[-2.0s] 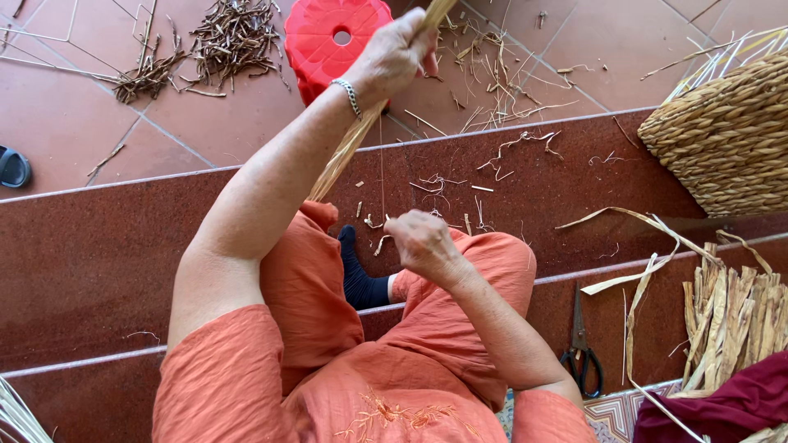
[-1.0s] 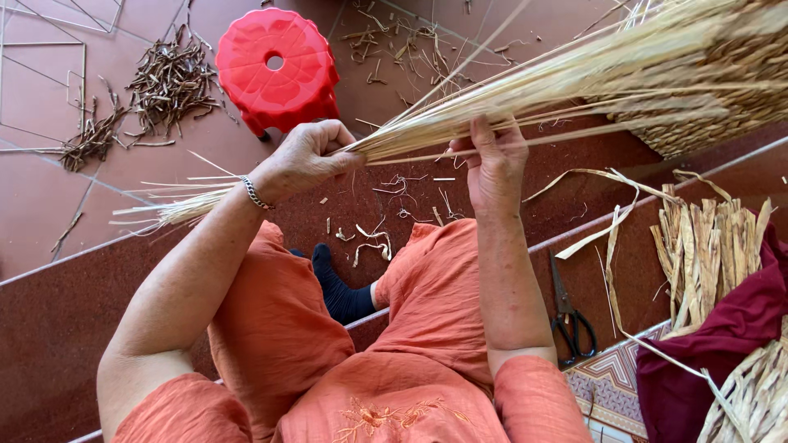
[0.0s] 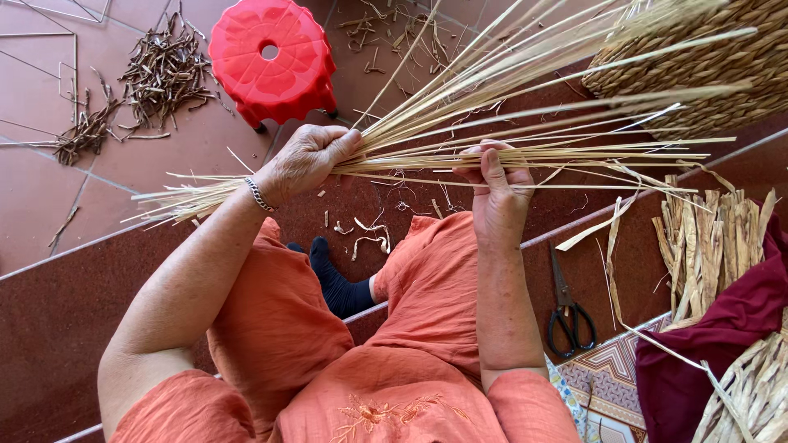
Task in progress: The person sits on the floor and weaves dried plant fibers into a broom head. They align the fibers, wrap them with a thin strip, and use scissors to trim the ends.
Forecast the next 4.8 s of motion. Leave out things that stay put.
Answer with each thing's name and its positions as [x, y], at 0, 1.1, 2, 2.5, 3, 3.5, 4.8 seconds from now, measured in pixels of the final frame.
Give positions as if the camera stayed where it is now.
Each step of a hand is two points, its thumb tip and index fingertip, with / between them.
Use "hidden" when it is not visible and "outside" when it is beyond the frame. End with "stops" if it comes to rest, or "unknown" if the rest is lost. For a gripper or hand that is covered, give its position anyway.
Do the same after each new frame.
bundle of thin pale fibers: [437, 126] [402, 146] [353, 145] [326, 144] [303, 138] [342, 140] [309, 130]
left hand: [356, 135]/[362, 158] [383, 148]/[363, 153] [362, 145]/[364, 125] [358, 137]/[348, 137] [325, 126]/[322, 127] [351, 134]/[348, 118] [326, 115]/[331, 119]
right hand: [491, 154]/[485, 150] [419, 124]/[421, 129] [414, 129]/[422, 130] [673, 124]/[652, 136] unknown

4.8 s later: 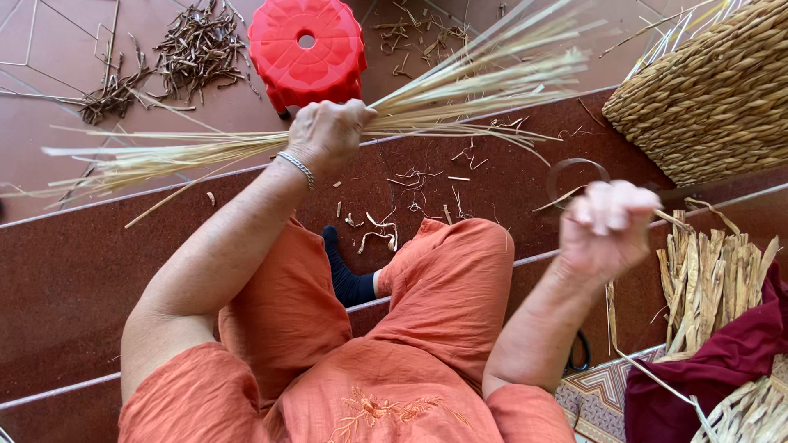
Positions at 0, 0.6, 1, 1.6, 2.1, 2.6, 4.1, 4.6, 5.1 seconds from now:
bundle of thin pale fibers: [345, 126] [360, 101] [388, 107] [397, 112] [387, 145] [348, 148] [461, 44] [498, 57] [515, 107]
left hand: [364, 114]/[366, 118] [347, 104]/[338, 115] [353, 112]/[342, 125] [360, 126]/[348, 135] [383, 146]/[369, 151] [386, 159]/[360, 161] [440, 66]/[447, 47] [454, 98]/[456, 114] [421, 148]/[426, 150]
right hand: [646, 204]/[638, 206] [545, 172]/[551, 169] [560, 146]/[554, 129] [530, 139]/[526, 150] [457, 182]/[524, 124] [440, 211]/[454, 149] [462, 95]/[437, 109] [390, 126]/[383, 123] [520, 121]/[523, 115]

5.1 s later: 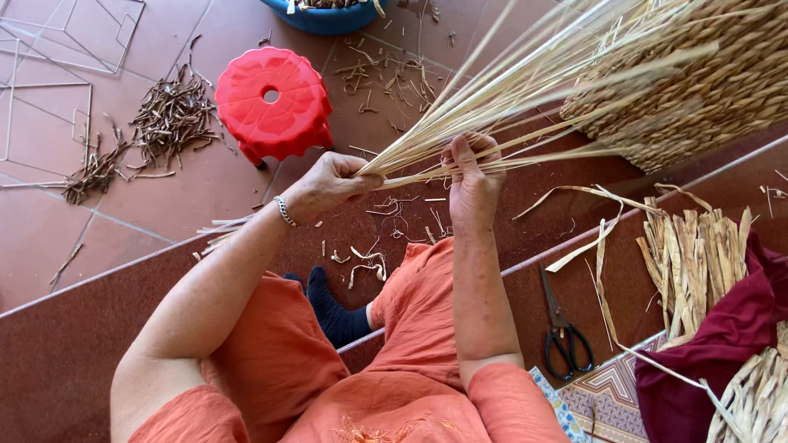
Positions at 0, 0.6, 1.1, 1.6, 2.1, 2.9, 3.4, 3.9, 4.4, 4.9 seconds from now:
bundle of thin pale fibers: [456, 129] [460, 143] [464, 144] [464, 148] [458, 147] [436, 130] [436, 152] [455, 181] [454, 163] [455, 180]
left hand: [377, 180]/[384, 181] [386, 177]/[390, 192] [389, 182]/[394, 194] [381, 185]/[386, 194] [373, 187]/[377, 197] [374, 171]/[378, 181] [365, 194]/[365, 202] [357, 212]/[360, 211] [360, 202]/[362, 206] [367, 212]/[364, 213]
right hand: [461, 143]/[465, 135] [480, 170]/[480, 162] [482, 174]/[482, 165] [505, 164]/[510, 154] [605, 159]/[615, 149] [576, 204]/[517, 186] [648, 205]/[662, 208] [675, 180]/[666, 184] [687, 228]/[672, 224] [693, 236]/[681, 231]

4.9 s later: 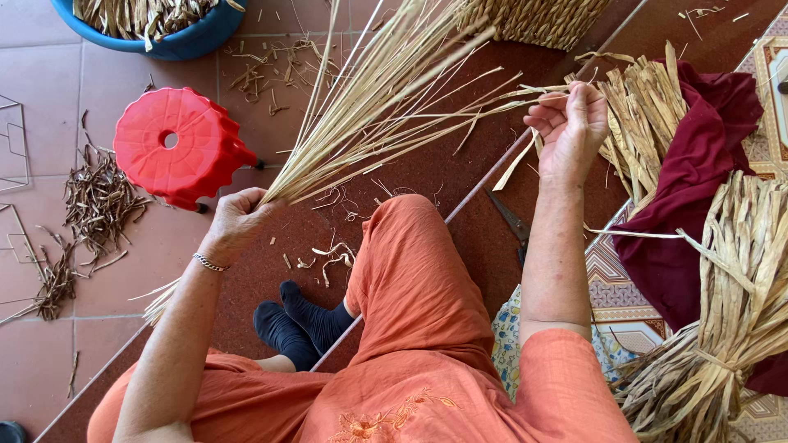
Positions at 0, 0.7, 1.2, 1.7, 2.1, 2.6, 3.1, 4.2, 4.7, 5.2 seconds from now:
bundle of thin pale fibers: [339, 135] [335, 133] [344, 136] [349, 135] [346, 134] [352, 129] [355, 131] [354, 131] [365, 140] [364, 139]
black-handled scissors: [518, 234] [518, 234] [518, 234] [518, 234] [531, 235] [536, 232] [545, 198] [558, 197] [586, 171] [573, 171]
left hand: [280, 203]/[281, 206] [282, 203]/[284, 202] [289, 206]/[289, 204] [290, 206]/[290, 204] [288, 203]/[289, 199] [292, 200]/[291, 196] [293, 202]/[292, 197] [291, 202]/[290, 195] [293, 206]/[292, 198] [295, 206]/[296, 198]
right hand: [583, 87]/[571, 86] [543, 123]/[547, 119] [463, 128]/[450, 110] [496, 133]/[488, 126] [528, 256]/[542, 237] [517, 247]/[538, 227] [543, 223]/[515, 195] [552, 220]/[526, 193] [567, 196]/[556, 161] [563, 192]/[543, 172]

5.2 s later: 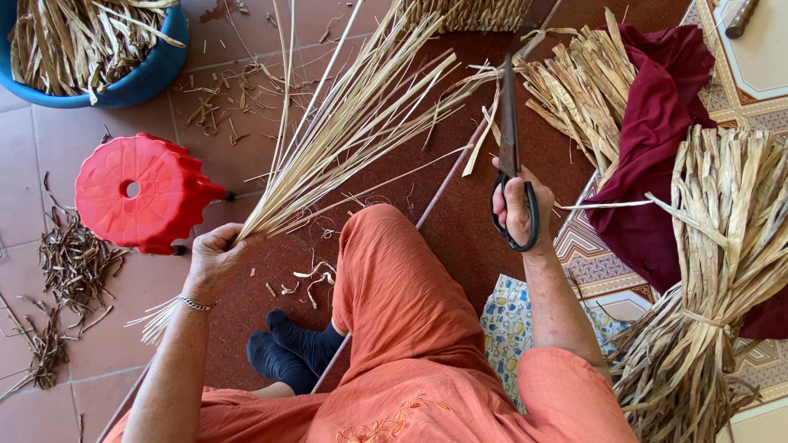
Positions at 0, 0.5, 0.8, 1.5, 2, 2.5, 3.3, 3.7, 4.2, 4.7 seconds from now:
bundle of thin pale fibers: [318, 160] [322, 155] [322, 157] [291, 147] [176, 181] [237, 177] [255, 183] [255, 195] [213, 248] [175, 297]
black-handled scissors: [510, 166] [523, 164] [514, 168] [515, 196] [500, 241] [436, 239] stops
thin curly fiber tying strip: [319, 276] [319, 276] [319, 276] [319, 276] [319, 276] [319, 276] [319, 276] [319, 276] [319, 276] [281, 259]
left hand: [260, 239]/[260, 231] [263, 235]/[264, 230] [266, 235]/[268, 228] [261, 220]/[257, 214] [208, 190]/[220, 190] [250, 186]/[256, 187] [285, 203]/[273, 188] [277, 216]/[266, 204] unknown
right hand: [514, 183]/[496, 163] [531, 195]/[514, 152] [517, 199]/[506, 153] [499, 209]/[525, 188] [501, 260]/[512, 234] [309, 220]/[311, 152] [213, 199]/[213, 206] [197, 217]/[205, 227] [257, 242]/[264, 233] [267, 268]/[275, 265]

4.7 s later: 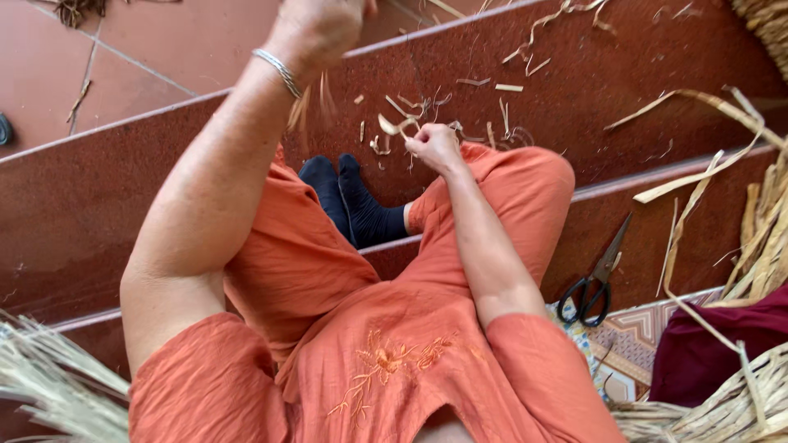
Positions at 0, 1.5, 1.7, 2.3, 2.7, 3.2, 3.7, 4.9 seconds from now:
bundle of thin pale fibers: [314, 92] outside outside outside outside [574, 50] [560, 61] [504, 81]
thin curly fiber tying strip: [401, 126] [475, 71] [475, 81] [407, 222] [506, 106] [525, 84] [510, 96] [505, 90]
left hand: outside/[371, 12] [418, 5]/outside outside outside [399, 2]/[399, 10] [512, 64]/[511, 62] [513, 74]/[542, 32] [477, 89]/[483, 77]
right hand: [403, 134]/[410, 137] [511, 117]/[531, 107] [505, 133]/[523, 121] [458, 243]/[458, 243] [496, 136]/[519, 103] [542, 91]/[548, 74] [565, 72]/[547, 64] [528, 38]/[532, 39]

